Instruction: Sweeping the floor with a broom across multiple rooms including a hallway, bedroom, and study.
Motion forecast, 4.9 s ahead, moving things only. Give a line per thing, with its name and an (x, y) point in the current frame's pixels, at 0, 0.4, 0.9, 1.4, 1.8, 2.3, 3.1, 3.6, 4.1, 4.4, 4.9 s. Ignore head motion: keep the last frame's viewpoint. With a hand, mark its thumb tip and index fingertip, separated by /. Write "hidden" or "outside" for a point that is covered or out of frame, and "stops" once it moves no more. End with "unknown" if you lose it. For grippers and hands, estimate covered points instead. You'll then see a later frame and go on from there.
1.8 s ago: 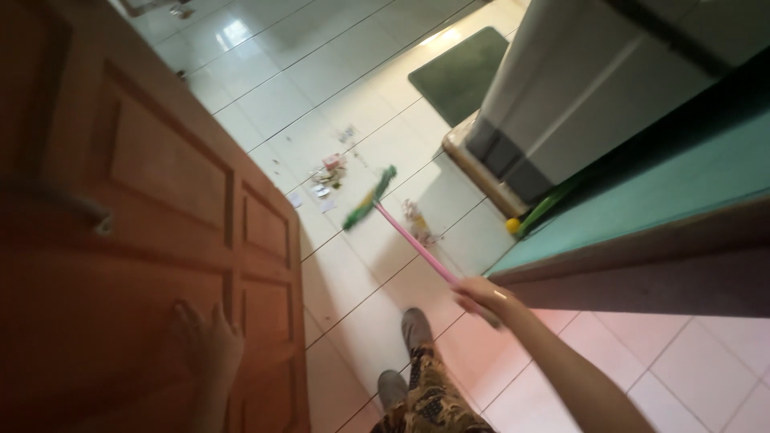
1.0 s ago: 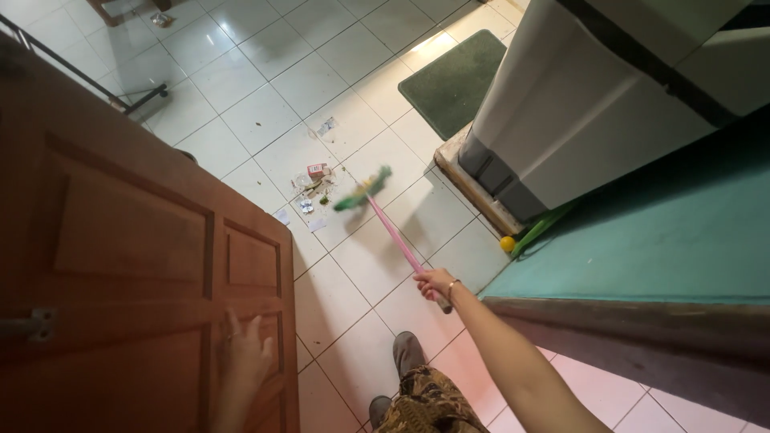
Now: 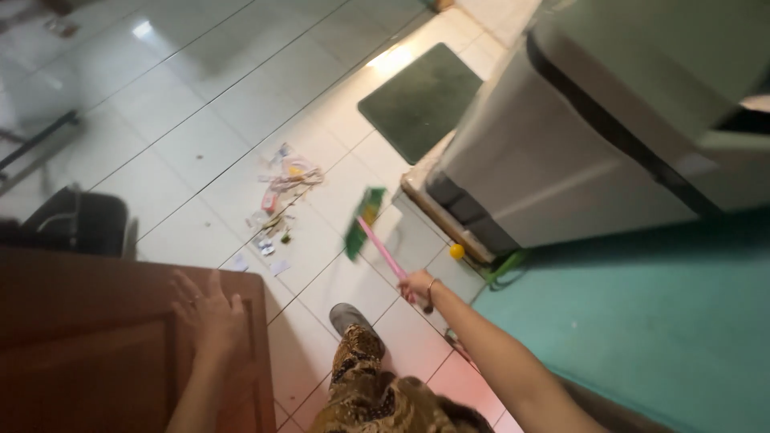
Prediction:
pink-handled broom with green bristles: (383, 251) (355, 184) (380, 173) (391, 221) (310, 432) (284, 264) (294, 276) (250, 128) (369, 103) (304, 140) (246, 20)
pile of wrappers and paper scraps: (283, 195) (283, 195) (283, 195) (283, 195) (283, 195) (283, 195) (283, 195) (261, 145) (239, 109) (239, 109) (165, 48)
left hand: (239, 295)/(215, 271) (181, 270)/(116, 253) (133, 282)/(69, 280) (8, 342)/outside (12, 360)/outside (15, 373)/outside (125, 313)/(94, 299) (205, 240)/(199, 236) (218, 147)/(218, 145) (180, 143)/(182, 140) (140, 114)/(144, 116)
right hand: (399, 286)/(403, 291) (410, 221)/(411, 221) (440, 173)/(442, 177) (481, 198)/(475, 198) (332, 406)/(342, 396) (323, 213)/(317, 218) (340, 232)/(342, 237) (300, 135)/(306, 135) (414, 120)/(413, 123) (329, 152)/(333, 154) (290, 53)/(291, 55)

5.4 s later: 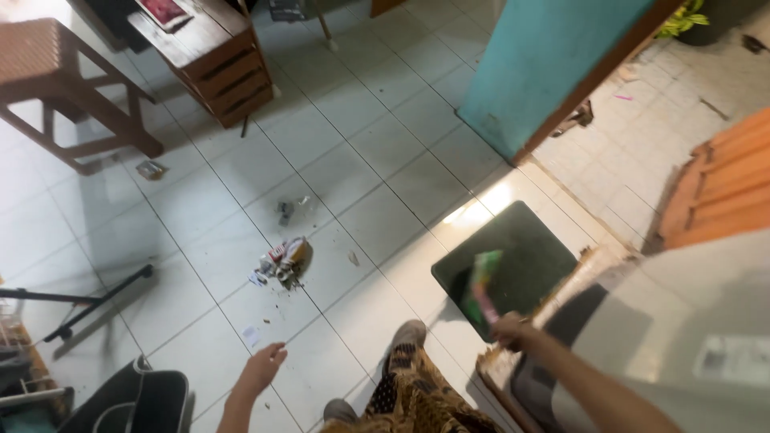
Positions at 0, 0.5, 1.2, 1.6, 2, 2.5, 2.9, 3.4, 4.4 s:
pink-handled broom with green bristles: (484, 301) (387, 225) (516, 197) (399, 150) (580, 156) (550, 147) (483, 104) (463, 94) (453, 50)
left hand: (285, 349)/(283, 341) (329, 276)/(326, 272) (362, 175)/(360, 176) (368, 160)/(366, 161) (402, 130)/(399, 132) (446, 114)/(440, 119) (410, 114)/(403, 119) (378, 108)/(372, 114) (355, 114)/(349, 122)
right hand: (493, 329)/(494, 328) (426, 255)/(431, 258) (508, 230)/(512, 232) (436, 187)/(432, 189) (639, 188)/(634, 193) (569, 172)/(565, 172) (547, 118)/(539, 120) (492, 104)/(494, 110) (479, 58)/(482, 59)

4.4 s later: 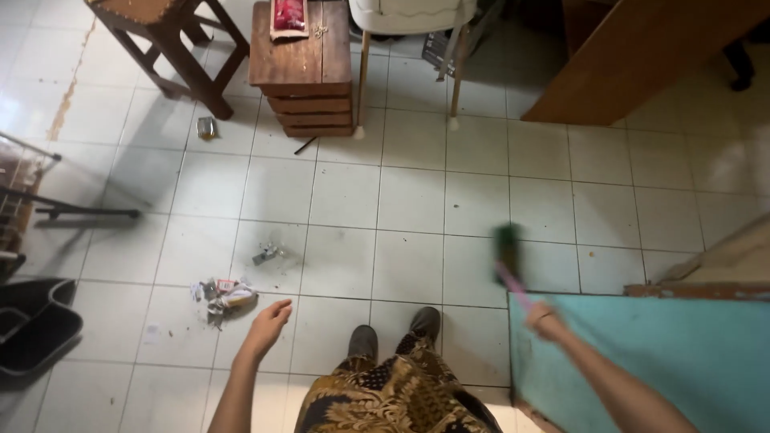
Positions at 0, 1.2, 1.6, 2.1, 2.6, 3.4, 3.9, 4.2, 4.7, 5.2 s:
pink-handled broom with green bristles: (513, 283) (600, 273) (508, 229) (534, 163) (748, 152) outside outside outside outside outside
left hand: (290, 307)/(291, 300) (352, 273)/(348, 269) (400, 238)/(396, 235) (430, 170)/(429, 175) (599, 106)/(592, 113) (768, 56)/(761, 63) outside outside outside outside
right hand: (528, 322)/(532, 325) (600, 300)/(602, 304) (531, 280)/(529, 278) (624, 204)/(613, 203) (746, 204)/(740, 207) outside outside outside outside outside

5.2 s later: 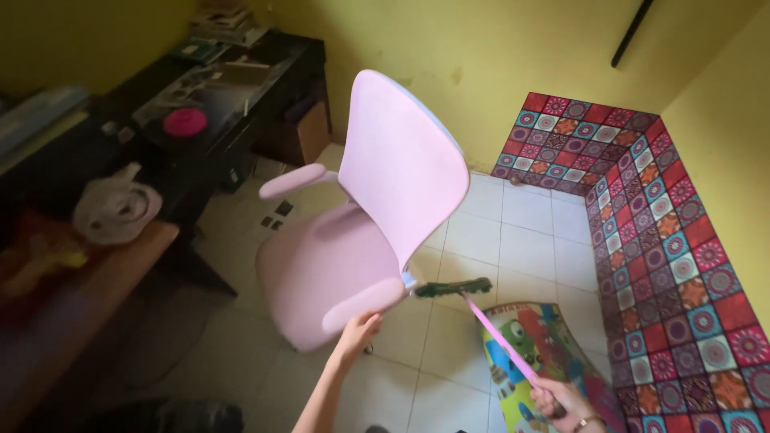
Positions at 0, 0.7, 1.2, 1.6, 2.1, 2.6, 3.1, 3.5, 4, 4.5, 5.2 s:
pink-handled broom with green bristles: (496, 333) (502, 197) (449, 131) (406, 114) (340, 94) (327, 187) (318, 188) (324, 191) (314, 190) (305, 190) (314, 198)
pink office chair: (361, 235) (348, 241) (337, 242) (337, 242) (344, 304) stops
white paper sheet with printed pictures: (277, 215) (277, 215) (277, 215) (277, 215) (277, 215) (277, 215) (277, 215) (277, 215) (285, 217) (288, 190) (306, 188)
left hand: (380, 316)/(382, 314) (409, 103)/(388, 92) (362, 81)/(352, 80) (378, 91)/(375, 105) (349, 93)/(331, 97) (319, 163)/(322, 166) (313, 183)/(316, 183) (317, 188)/(320, 188) (309, 185)/(311, 187) (303, 180)/(297, 191) (314, 189)/(312, 192)
right hand: (532, 377)/(539, 387) (537, 217)/(542, 220) (485, 137)/(487, 138) (429, 110)/(432, 112) (334, 94)/(337, 101) (326, 174)/(322, 176) (323, 199)/(315, 201) (320, 193)/(318, 201) (318, 206)/(312, 208) (303, 176)/(302, 180) (323, 171)/(301, 166)

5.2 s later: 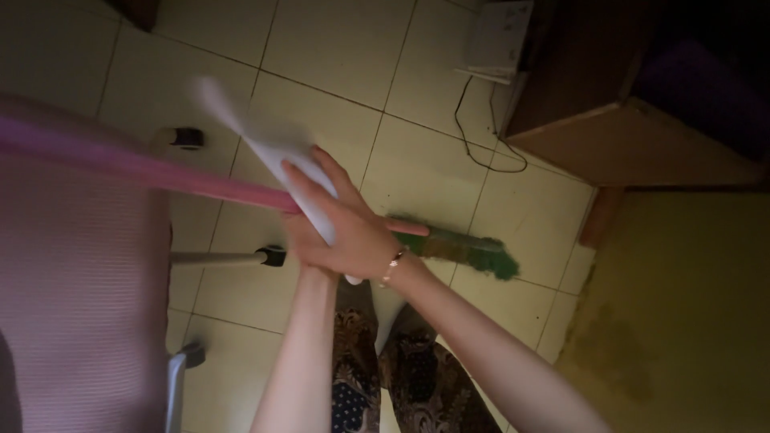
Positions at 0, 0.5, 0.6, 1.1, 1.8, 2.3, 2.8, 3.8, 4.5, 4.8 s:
pink-handled broom with green bristles: (277, 200) (285, 242) (299, 236) (295, 243) (303, 276) (270, 298) (490, 357) (461, 212) (456, 212) (446, 226)
pink office chair: (78, 295) (78, 295) (78, 295) (78, 295) (78, 295) (78, 295) (78, 295) outside (1, 318) (10, 318)
white paper sheet with printed pictures: (292, 172) (385, 241) (375, 238) (364, 220) (385, 240) (483, 230) (514, 234) stops
left hand: (315, 193)/(312, 186) (300, 217)/(278, 199) (343, 218)/(345, 188) (347, 214)/(346, 201) (319, 236)/(345, 235) (273, 253)/(300, 267) (454, 350)/(456, 313) outside (121, 396)/(144, 348) (183, 403)/(195, 352)
right hand: (310, 243)/(297, 156) (358, 202)/(351, 202) (353, 176)/(349, 202) (351, 262)/(384, 180) (364, 262)/(369, 257) (491, 250)/(516, 245) (568, 425)/(521, 419) (557, 318)/(554, 300) (517, 343)/(519, 313) (546, 432)/(541, 389)

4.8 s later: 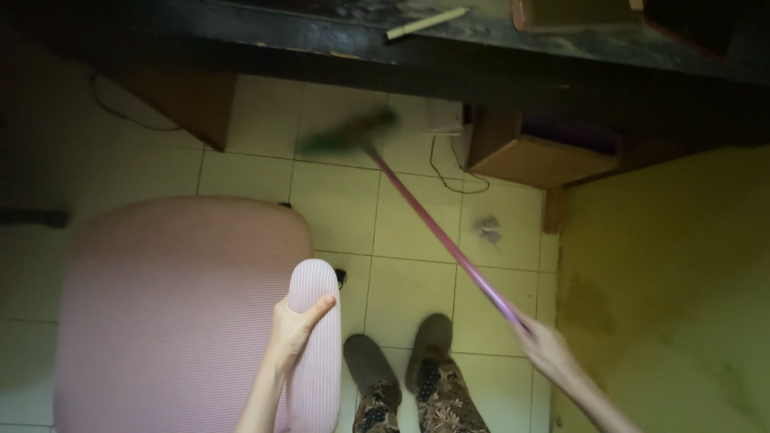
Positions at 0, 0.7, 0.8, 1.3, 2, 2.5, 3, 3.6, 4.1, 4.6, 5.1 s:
pink-handled broom with green bristles: (433, 225) (486, 294) (481, 284) (395, 136) (443, 269) (508, 348) (572, 324) (616, 401) outside outside outside
pink office chair: (186, 331) (221, 339) (216, 340) (225, 334) (241, 333) (324, 325) (410, 326) (511, 361) (511, 361) (511, 361) hidden
left hand: (331, 297)/(323, 291) (350, 283)/(342, 279) (347, 278)/(339, 273) (347, 266)/(338, 264) (375, 273)/(364, 267) (422, 278)/(402, 270) (510, 245)/(514, 193) (479, 343)/(516, 304) (504, 315)/(527, 283) (607, 377)/(604, 360) outside
right hand: (514, 328)/(511, 310) (603, 415)/(597, 391) (610, 423)/(607, 403) (410, 156)/(410, 167) (516, 395)/(518, 378) outside outside/(589, 432) outside outside outside outside

